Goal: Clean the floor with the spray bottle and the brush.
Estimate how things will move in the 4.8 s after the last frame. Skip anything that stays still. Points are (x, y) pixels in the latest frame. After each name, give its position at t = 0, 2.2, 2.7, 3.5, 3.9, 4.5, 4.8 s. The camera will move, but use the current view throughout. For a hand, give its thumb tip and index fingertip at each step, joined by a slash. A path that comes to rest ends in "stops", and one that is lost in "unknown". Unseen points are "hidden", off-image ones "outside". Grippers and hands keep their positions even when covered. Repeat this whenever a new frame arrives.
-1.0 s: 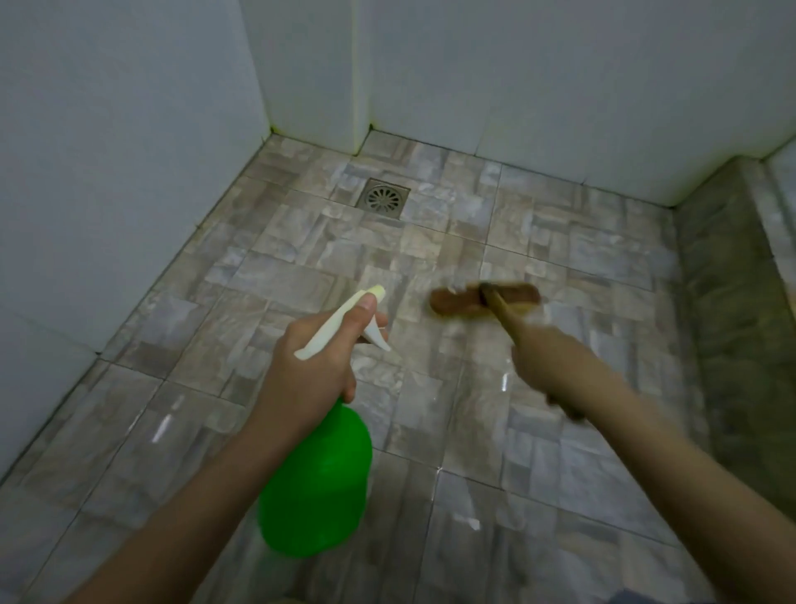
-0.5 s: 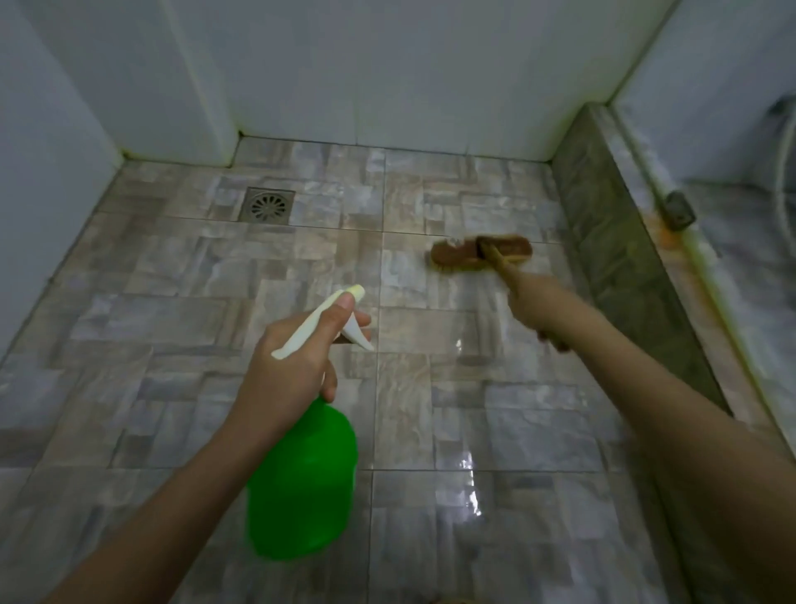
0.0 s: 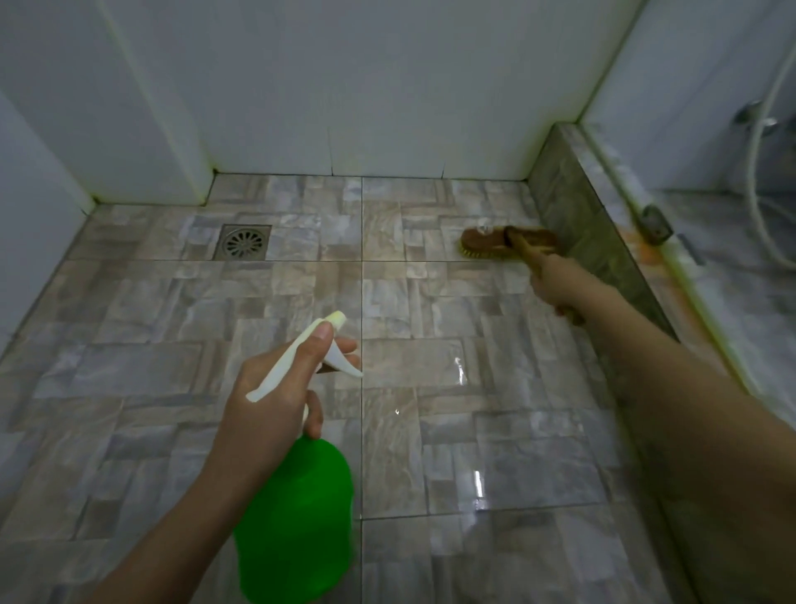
green spray bottle: (297, 493) (235, 399) (159, 395) (39, 430) (10, 443) (6, 459) (40, 458)
wooden scrub brush: (517, 247) hidden (311, 195) (160, 226) (72, 245) (167, 226) (196, 212)
left hand: (331, 311)/(359, 325) (230, 270)/(259, 320) (150, 270)/(190, 272) outside/(83, 347) outside/(43, 322) outside/(29, 325) (1, 294)/(67, 312)

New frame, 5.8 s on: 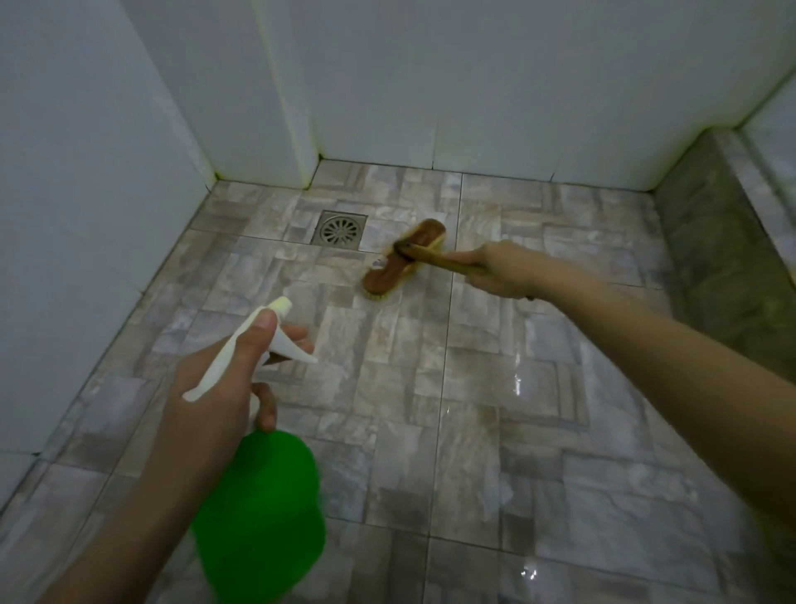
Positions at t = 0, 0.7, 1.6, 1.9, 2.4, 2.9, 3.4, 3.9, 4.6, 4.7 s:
green spray bottle: (260, 489) (212, 512) (137, 586) outside (54, 592) (101, 536) (138, 502) (242, 557) outside outside
wooden scrub brush: (417, 255) (374, 261) (315, 413) (283, 342) (299, 287) (329, 257) (358, 231) (505, 280) (670, 425) (674, 380)
left hand: (257, 306)/(303, 329) (207, 323)/(258, 346) (108, 362)/(175, 377) (28, 376)/(78, 384) (4, 373)/(85, 383) (82, 341)/(154, 353) (140, 315)/(194, 327) (281, 341)/(320, 365) (489, 398)/(537, 436) (516, 407)/(559, 453)
right hand: (471, 270)/(444, 254) (423, 269)/(409, 267) (363, 459)/(313, 384) (303, 388)/(292, 353) (317, 329)/(315, 310) (349, 289)/(344, 262) (394, 272)/(350, 219) (547, 327)/(497, 274) (712, 480)/(664, 401) (707, 444)/(671, 369)

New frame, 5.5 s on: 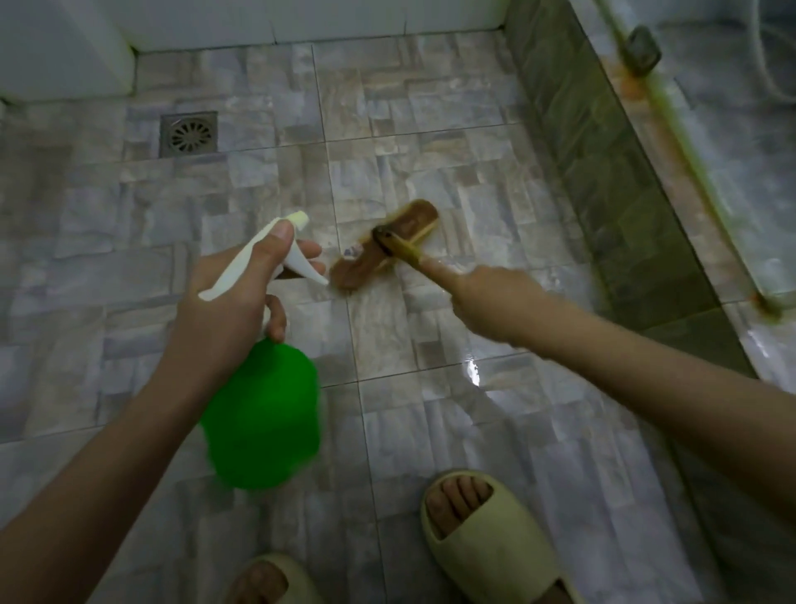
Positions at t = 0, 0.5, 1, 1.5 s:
green spray bottle: (264, 391) (283, 401) (331, 316) (305, 233)
wooden scrub brush: (397, 248) (464, 278) (553, 228) (517, 144)
left hand: (288, 212)/(325, 230) (318, 227)/(352, 254) (358, 154)/(393, 174) (319, 89)/(343, 106)
right hand: (459, 288)/(405, 236) (521, 313)/(469, 258) (586, 272)/(552, 209) (534, 193)/(544, 183)

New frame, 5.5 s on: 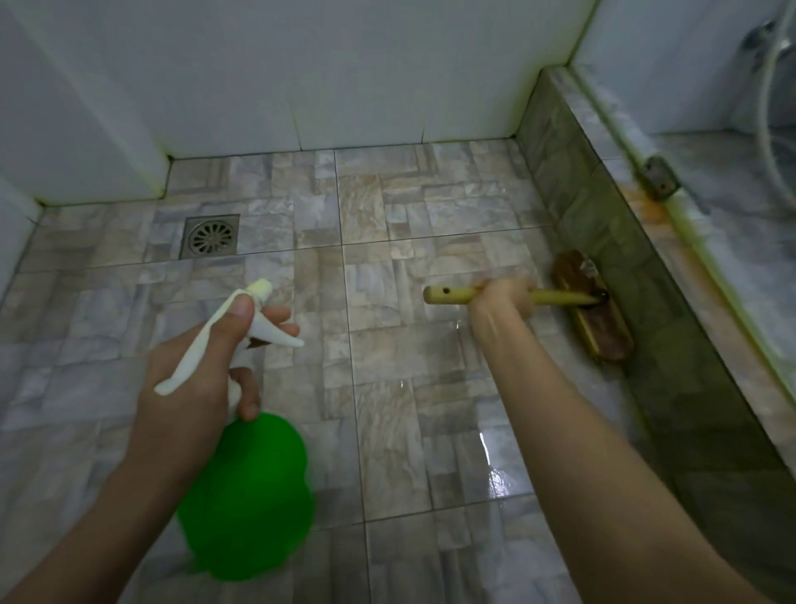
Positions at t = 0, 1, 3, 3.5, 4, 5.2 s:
green spray bottle: (247, 467) (276, 552) hidden hidden (30, 457) (44, 463)
wooden scrub brush: (578, 301) (589, 336) hidden hidden (186, 195) (196, 229)
left hand: (244, 303)/(292, 303) (278, 353)/(319, 329) unknown
right hand: (523, 276)/(501, 282) (541, 316)/(529, 327) unknown

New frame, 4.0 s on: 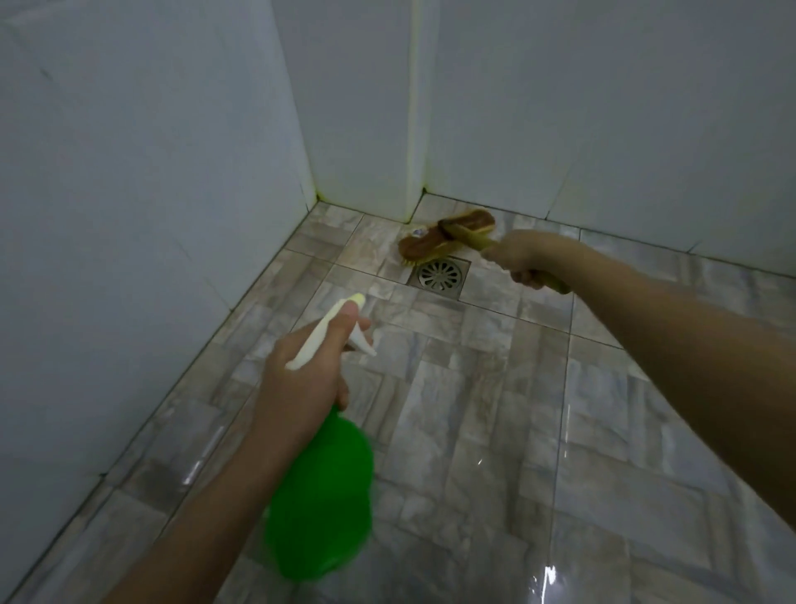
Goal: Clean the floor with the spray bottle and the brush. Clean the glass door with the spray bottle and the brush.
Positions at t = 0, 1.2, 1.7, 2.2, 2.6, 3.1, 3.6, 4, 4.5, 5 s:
green spray bottle: (321, 471) (306, 467) (299, 481) (310, 483) (309, 478) (309, 472) (372, 600) hidden hidden hidden
wooden scrub brush: (458, 237) (457, 272) (487, 266) (514, 264) (474, 267) (482, 263) (592, 232) hidden hidden hidden
left hand: (354, 290)/(378, 313) (336, 285)/(360, 312) (334, 289)/(362, 317) (344, 292)/(370, 319) (340, 290)/(365, 316) (331, 294)/(357, 311) (341, 268)/(389, 285) unknown
right hand: (482, 248)/(502, 270) (479, 306)/(459, 255) (512, 312)/(499, 244) (533, 313)/(520, 269) (499, 316)/(487, 259) (504, 319)/(496, 252) (616, 288)/(597, 245) unknown

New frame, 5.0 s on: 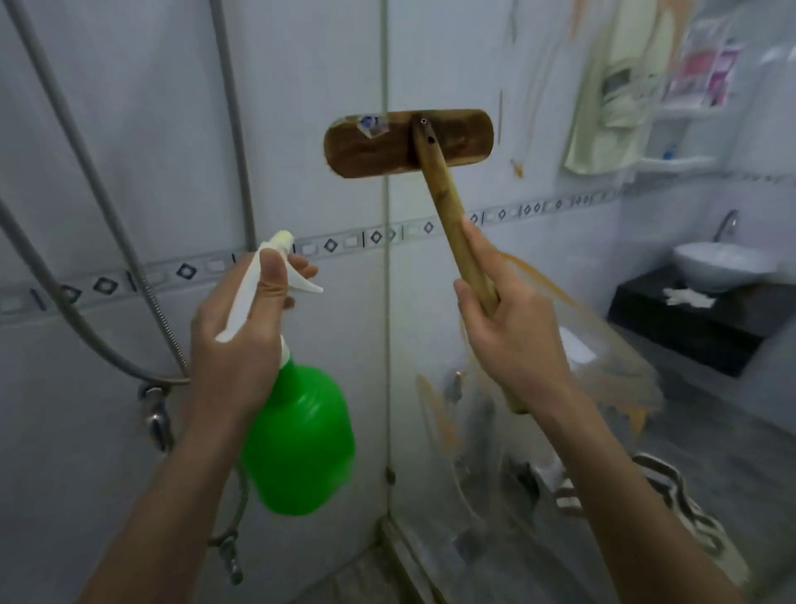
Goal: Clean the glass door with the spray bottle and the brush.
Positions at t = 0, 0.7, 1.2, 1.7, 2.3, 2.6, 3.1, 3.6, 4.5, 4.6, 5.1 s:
green spray bottle: (296, 411) (353, 152) (376, 114) (434, 11) outside outside outside (450, 15) (472, 103) (461, 116) (426, 181)
wooden scrub brush: (429, 164) outside outside outside outside outside outside outside outside outside outside
left hand: (266, 248)/(307, 256) outside outside outside outside outside outside outside outside outside outside/(486, 29)
right hand: (460, 283)/(470, 213) outside outside outside outside outside outside outside outside outside outside

